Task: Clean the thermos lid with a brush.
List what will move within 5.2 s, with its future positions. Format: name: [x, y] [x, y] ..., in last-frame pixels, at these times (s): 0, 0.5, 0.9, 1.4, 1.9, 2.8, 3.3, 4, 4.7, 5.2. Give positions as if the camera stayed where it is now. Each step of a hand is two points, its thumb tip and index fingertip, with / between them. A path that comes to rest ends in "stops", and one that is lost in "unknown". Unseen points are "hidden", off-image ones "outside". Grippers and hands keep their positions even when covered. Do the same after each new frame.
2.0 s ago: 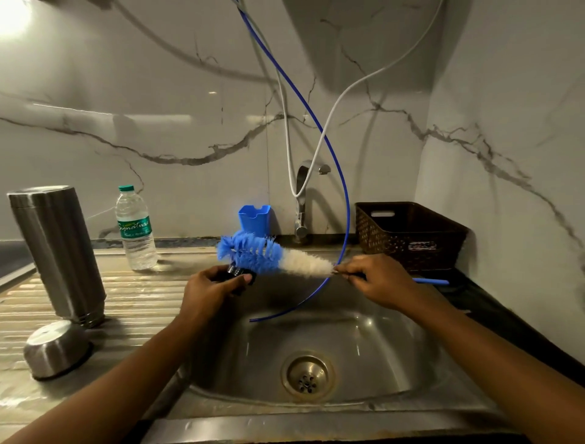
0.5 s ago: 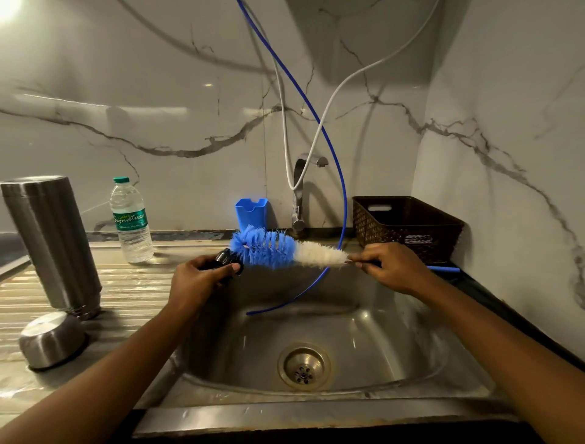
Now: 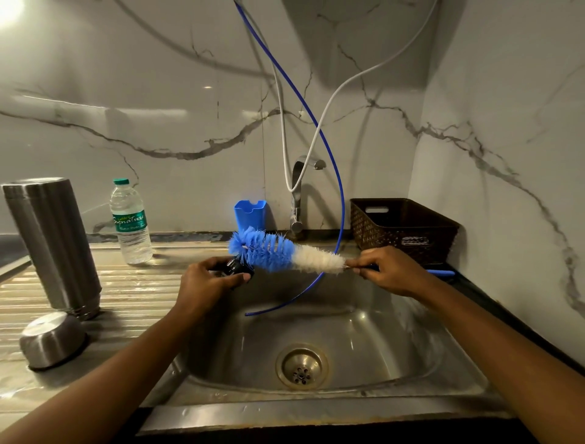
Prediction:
blue and white bottle brush: [318, 260] [326, 261] [339, 243] [324, 257] [343, 247] [331, 246] [329, 248] [308, 257] [262, 159] [254, 179]
black thermos stopper lid: [236, 268] [238, 269] [238, 267] [238, 269] [237, 267] [253, 277] [224, 260] [143, 284] [134, 288] [134, 288]
left hand: [249, 275]/[236, 255] [249, 276]/[238, 257] [247, 275]/[234, 259] [248, 276]/[234, 258] [246, 271]/[229, 258] [224, 286]/[259, 266] [230, 280]/[230, 242] [154, 291]/[134, 271] [205, 287]/[200, 261] [200, 298]/[207, 279]
right hand: [355, 272]/[342, 262] [363, 271]/[349, 262] [373, 254]/[363, 243] [360, 268]/[347, 256] [378, 256]/[368, 245] [366, 256]/[357, 249] [363, 255]/[357, 249] [341, 262]/[336, 257] [290, 148]/[286, 137] [263, 148]/[259, 144]

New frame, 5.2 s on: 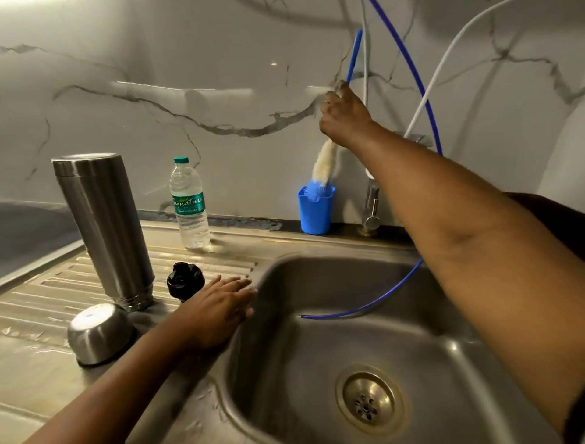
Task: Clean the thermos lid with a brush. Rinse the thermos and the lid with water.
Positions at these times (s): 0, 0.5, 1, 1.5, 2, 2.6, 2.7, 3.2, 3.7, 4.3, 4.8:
stainless steel thermos: [105, 230] [105, 230] [105, 230] [105, 230] [105, 230] [105, 230] [105, 230] [105, 230] [108, 230] [347, 219] [383, 263]
left hand: [255, 308]/[264, 279] [258, 309]/[264, 284] [255, 308]/[263, 282] [255, 308]/[263, 283] [255, 308]/[263, 282] [255, 310]/[262, 284] [256, 309]/[262, 285] [70, 259]/[59, 270] [122, 276]/[109, 248] [321, 261]/[316, 258] [346, 289]/[353, 304]
right hand: [340, 121]/[335, 116] [340, 134]/[334, 129] [316, 170]/[308, 164] [365, 211]/[372, 216] [373, 203]/[373, 214] [358, 217]/[369, 220] [348, 223]/[372, 220] [194, 226]/[214, 210] [65, 208]/[121, 179] [355, 175]/[387, 164] [391, 232]/[425, 222]

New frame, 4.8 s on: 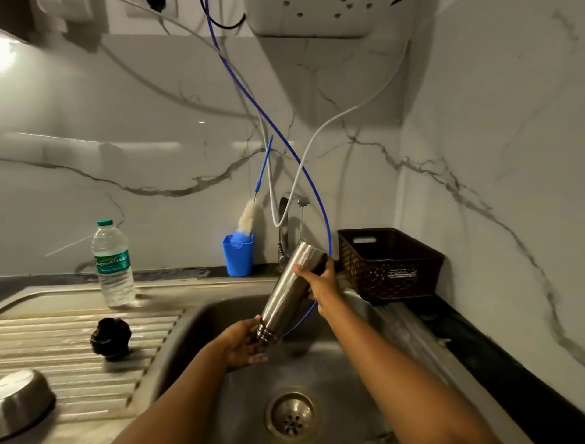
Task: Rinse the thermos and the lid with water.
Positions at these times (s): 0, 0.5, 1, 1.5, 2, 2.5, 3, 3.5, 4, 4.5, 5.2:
stainless steel thermos: [290, 292] [290, 291] [289, 294] [293, 288] [291, 285] [287, 281] [278, 288] [276, 287] [277, 288] [276, 290] [283, 289]
left hand: [263, 318]/[270, 330] [266, 321]/[272, 330] [264, 324]/[272, 332] [263, 312]/[269, 326] [253, 314]/[256, 307] [250, 310]/[257, 309] [247, 305]/[253, 311] [241, 305]/[252, 316] [243, 307]/[255, 322] [245, 315]/[253, 324] [251, 318]/[261, 328]
right hand: [291, 267]/[318, 257] [291, 267]/[314, 255] [291, 267]/[310, 257] [304, 257]/[323, 256] [310, 253]/[327, 264] [311, 253]/[319, 261] [307, 254]/[314, 262] [304, 254]/[311, 259] [303, 259]/[310, 258] [298, 264]/[306, 260] [300, 263]/[309, 258]

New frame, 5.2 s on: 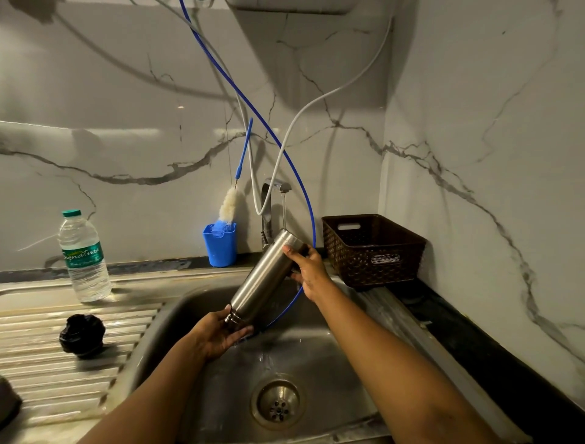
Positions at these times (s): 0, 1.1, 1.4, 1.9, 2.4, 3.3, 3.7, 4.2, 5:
stainless steel thermos: [266, 277] [257, 283] [270, 285] [310, 326] [299, 328] [296, 321] [297, 321] [299, 320] [304, 322]
left hand: [234, 308]/[245, 318] [225, 306]/[232, 309] [227, 294]/[229, 289] [283, 292]/[284, 290] [288, 295]/[279, 300] [295, 292]/[280, 299] [297, 292]/[281, 301] [299, 291]/[287, 300] [299, 285]/[284, 295]
right hand: [283, 250]/[293, 246] [279, 253]/[294, 255] [292, 265]/[300, 275] [322, 353]/[325, 349] [300, 337]/[299, 337] [284, 323]/[298, 321] [282, 328]/[302, 307] [284, 329]/[301, 304] [282, 334]/[303, 293]

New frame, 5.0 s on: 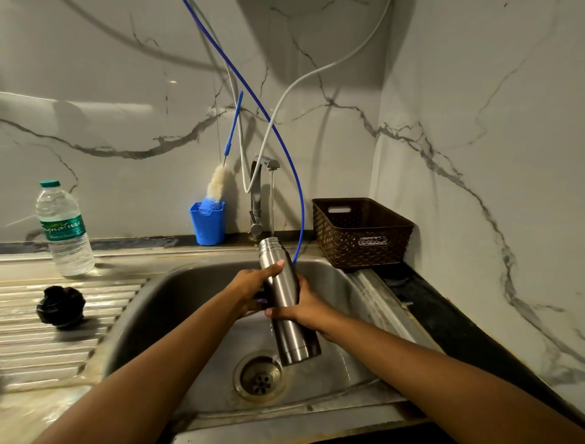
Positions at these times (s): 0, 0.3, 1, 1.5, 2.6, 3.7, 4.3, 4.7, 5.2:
stainless steel thermos: [288, 301] [285, 301] [279, 291] [276, 293] [272, 329] [253, 304] [281, 305] [274, 274] [277, 290]
left hand: [284, 264]/[269, 275] [279, 266]/[274, 262] [181, 335]/[165, 288] [177, 330]/[159, 284] [167, 327]/[156, 282] [154, 320]/[157, 284] stops
right hand: [264, 312]/[289, 272] [265, 291]/[281, 272] [260, 287]/[292, 233] [258, 286]/[286, 232] [261, 344]/[235, 291] [237, 320]/[225, 262] [260, 298]/[281, 236] [258, 272]/[289, 215] [258, 284]/[283, 226]

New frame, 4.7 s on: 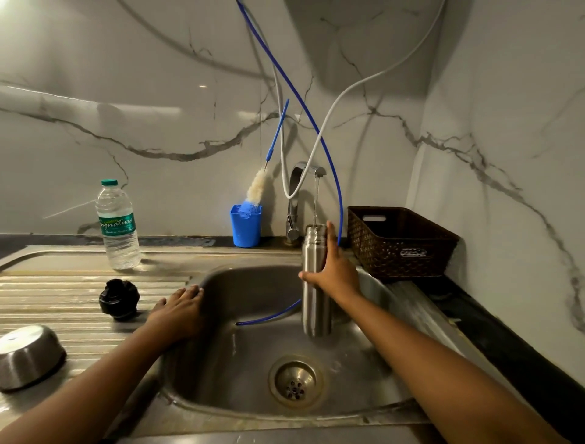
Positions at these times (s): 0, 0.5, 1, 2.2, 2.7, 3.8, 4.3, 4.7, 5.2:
stainless steel thermos: [316, 280] [318, 296] [318, 304] [326, 312] [313, 277] [285, 260] [291, 275] [278, 284] [271, 260]
left hand: [205, 319]/[203, 281] [203, 316]/[203, 281] [202, 315]/[203, 280] [218, 322]/[202, 281] [238, 316]/[232, 286] [247, 300]/[255, 290] [279, 333]/[270, 302] [271, 333]/[256, 298] [271, 313]/[257, 279]
right hand: [299, 277]/[333, 222] [298, 289]/[325, 233] [298, 291]/[327, 236] [301, 310]/[303, 246] [291, 286]/[252, 273] [330, 247]/[345, 226] [307, 232]/[316, 234] [282, 250]/[301, 245] [271, 237]/[284, 219]

